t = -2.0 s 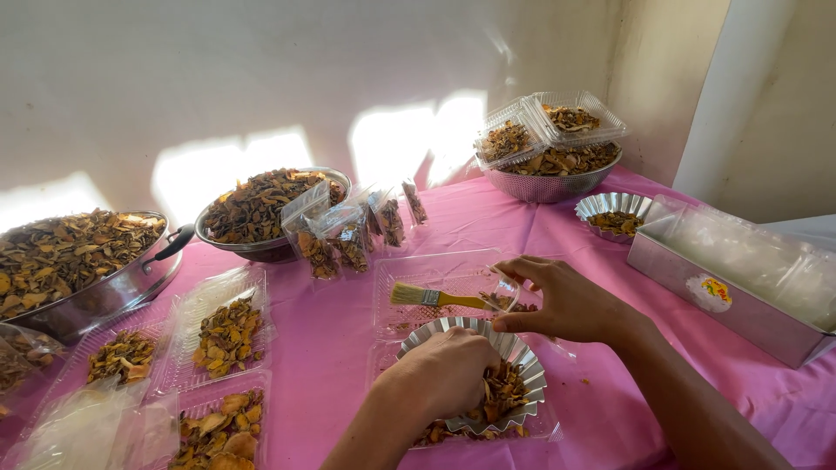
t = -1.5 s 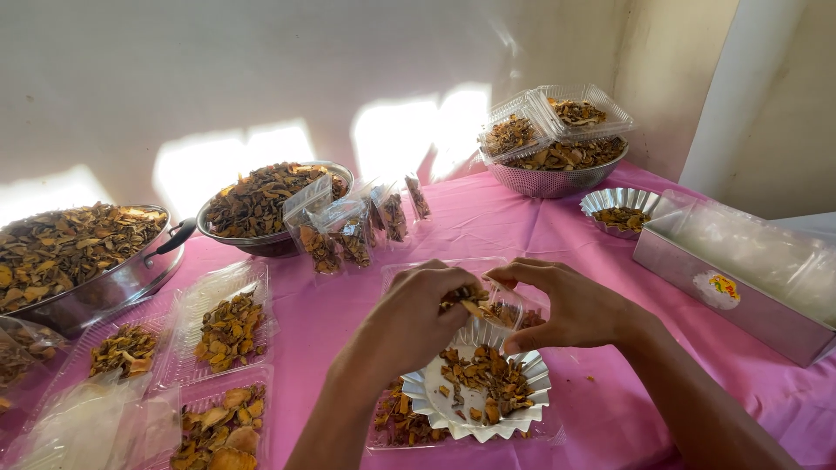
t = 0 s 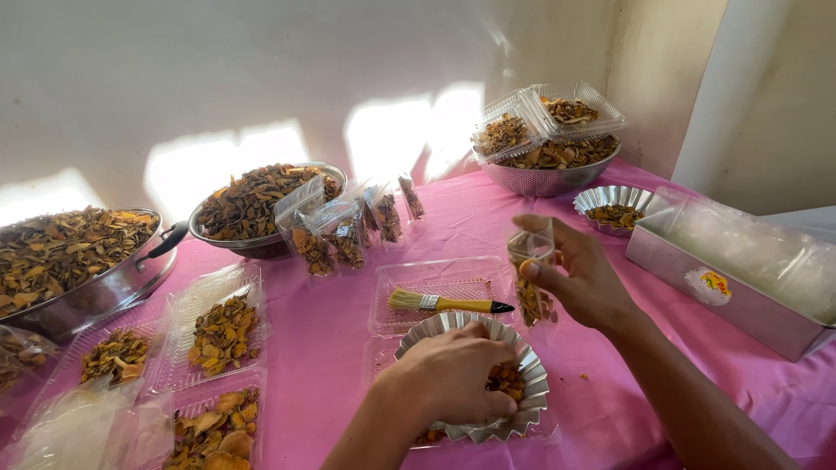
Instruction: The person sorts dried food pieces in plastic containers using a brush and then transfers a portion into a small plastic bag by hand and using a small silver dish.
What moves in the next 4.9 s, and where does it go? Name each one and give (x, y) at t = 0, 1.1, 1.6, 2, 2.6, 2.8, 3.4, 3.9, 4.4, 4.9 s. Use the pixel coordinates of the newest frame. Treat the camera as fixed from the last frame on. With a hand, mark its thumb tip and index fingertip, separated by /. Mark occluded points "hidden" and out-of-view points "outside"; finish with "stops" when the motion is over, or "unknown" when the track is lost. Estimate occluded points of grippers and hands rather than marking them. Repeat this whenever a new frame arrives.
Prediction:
small clear plastic bag: (532, 277) (503, 310) (502, 303) (501, 312) (532, 274) (528, 258) (492, 310) (493, 322) stops
fluted silver dish: (473, 375) (473, 375) (473, 375) (473, 375) (474, 376) (465, 366) (381, 264) stops
left hand: (507, 407)/(503, 370) (477, 271)/(473, 258) (472, 293)/(474, 280) (475, 297)/(478, 289) (422, 365)/(400, 350) (393, 332)/(413, 313) (306, 223)/(323, 198) (318, 221)/(334, 193) (324, 223)/(336, 192) (327, 220)/(340, 195)
right hand: (522, 265)/(512, 223) (479, 348)/(475, 284) (479, 339)/(479, 279) (478, 349)/(472, 285) (513, 271)/(510, 226) (503, 277)/(517, 221) (470, 347)/(481, 278) (464, 359)/(472, 285) stops

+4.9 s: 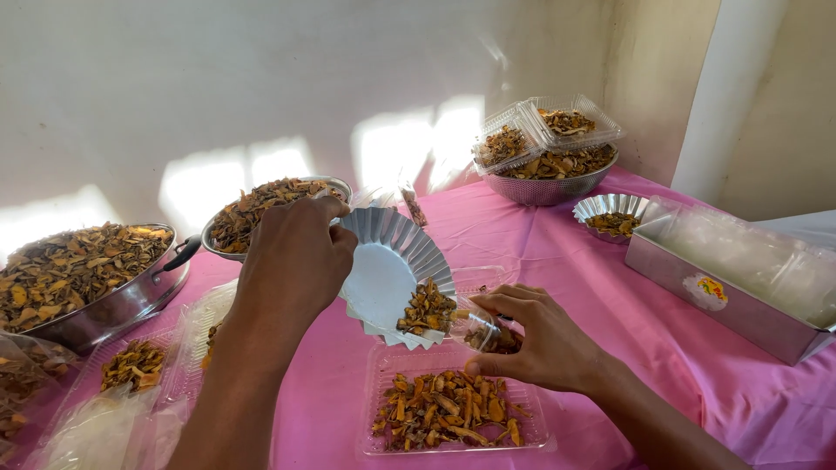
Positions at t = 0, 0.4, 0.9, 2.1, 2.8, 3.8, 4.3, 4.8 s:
small clear plastic bag: (489, 333) (484, 331) (485, 331) (482, 328) (480, 336) (555, 275) (687, 267) (737, 282)
fluted silver dish: (385, 277) (384, 276) (388, 276) (389, 275) (394, 272) (394, 313) (562, 276) (568, 278)
left hand: (332, 233)/(344, 209) (334, 233)/(343, 209) (339, 233)/(345, 209) (342, 233)/(347, 210) (354, 231)/(353, 207) (342, 295)/(352, 280) (510, 263)/(505, 250) (573, 313)/(581, 314)
right hand: (465, 370)/(469, 299) (464, 373)/(468, 296) (461, 372)/(472, 295) (460, 370)/(472, 293) (467, 363)/(455, 277) (574, 264)/(551, 233) (734, 262)/(710, 184) (786, 285)/(769, 206)

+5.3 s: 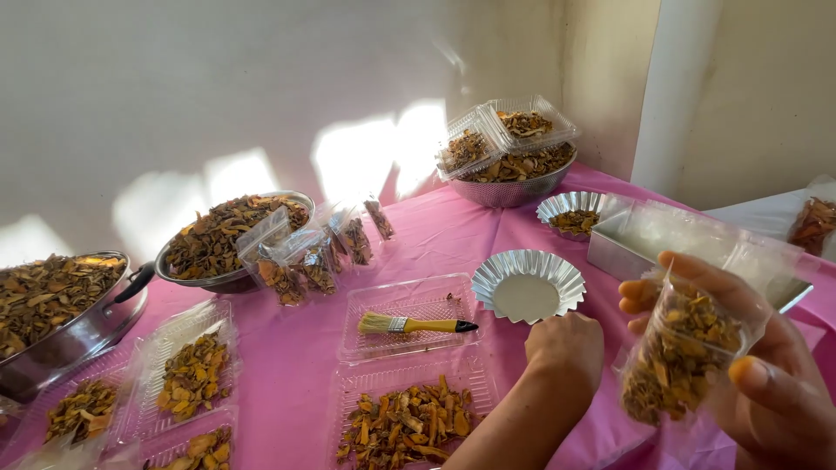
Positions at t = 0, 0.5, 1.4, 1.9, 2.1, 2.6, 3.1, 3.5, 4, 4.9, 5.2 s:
small clear plastic bag: (682, 350) (573, 349) (538, 400) (576, 365) (565, 346) (559, 336) (559, 351) (551, 417) (466, 413) (489, 440) (478, 459)
left hand: (573, 360)/(580, 347) (540, 328)/(541, 347) (515, 404)/(508, 430) (560, 335)/(555, 363) (593, 366)/(554, 392) (597, 348)/(556, 395) (568, 373)/(534, 405) (565, 400)/(520, 425) (444, 374)/(394, 407) (466, 449)/(460, 465) (466, 461)/outside
right hand: (745, 365)/(673, 262) (540, 397)/(569, 292) (552, 393)/(512, 321) (523, 389)/(592, 282) (530, 377)/(584, 290) (519, 378)/(574, 289) (511, 388)/(565, 290) (508, 450)/(551, 297) (578, 414)/(543, 316) (496, 451)/(479, 440) (491, 466)/(470, 454)

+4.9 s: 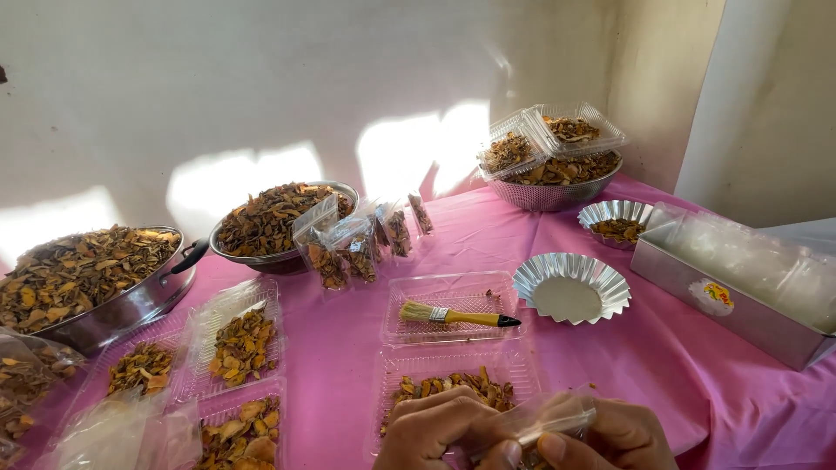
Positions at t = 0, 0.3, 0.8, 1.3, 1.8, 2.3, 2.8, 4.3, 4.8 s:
small clear plastic bag: (542, 431) (533, 447) (547, 442) (562, 437) (418, 221) (418, 229) stops
yellow-handled brush: (458, 316) (458, 316) (458, 316) (458, 316) (458, 316) (458, 316) (458, 316) (417, 296) (429, 296)
left hand: (520, 437)/(513, 452) (521, 448)/(502, 469) unknown

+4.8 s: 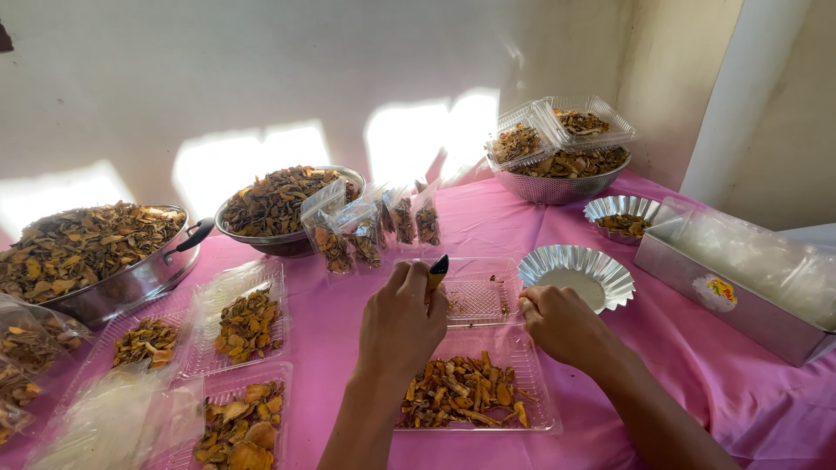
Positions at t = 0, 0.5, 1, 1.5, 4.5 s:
yellow-handled brush: (435, 279) (455, 275) (444, 266) (459, 270) hidden
open clear clamshell container of dried pieces: (468, 343) (461, 337) (454, 338) (446, 338) (455, 344)
left hand: (435, 289)/(430, 287) (467, 284)/(458, 287) (458, 271)/(454, 270) (466, 263)/(461, 265) unknown
right hand: (520, 302)/(517, 319) (522, 300)/(512, 316) (515, 299)/(499, 315) (512, 302)/(494, 317) (512, 355)/(514, 365)

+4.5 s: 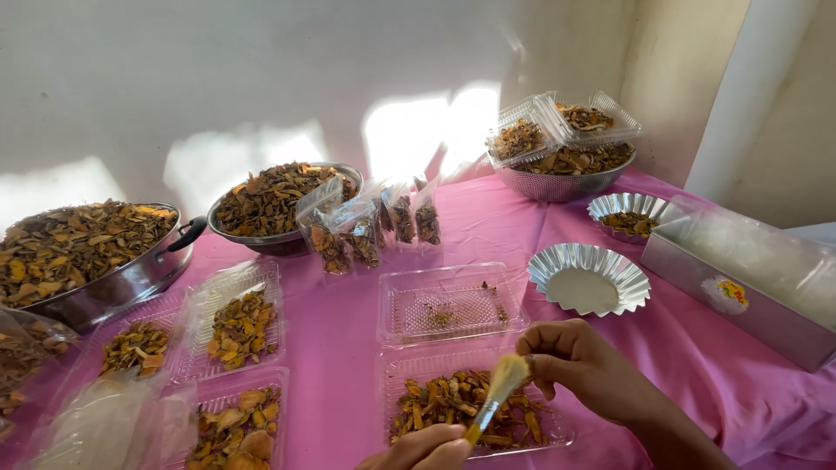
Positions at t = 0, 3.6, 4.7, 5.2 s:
fluted silver dish: (588, 279) (460, 314) stops
rounded brown dried piece: (526, 359) (481, 315) stops
right hand: (518, 366)/(520, 376) (500, 355)/(482, 355) (547, 420)/(522, 418) (536, 421)/(535, 427)

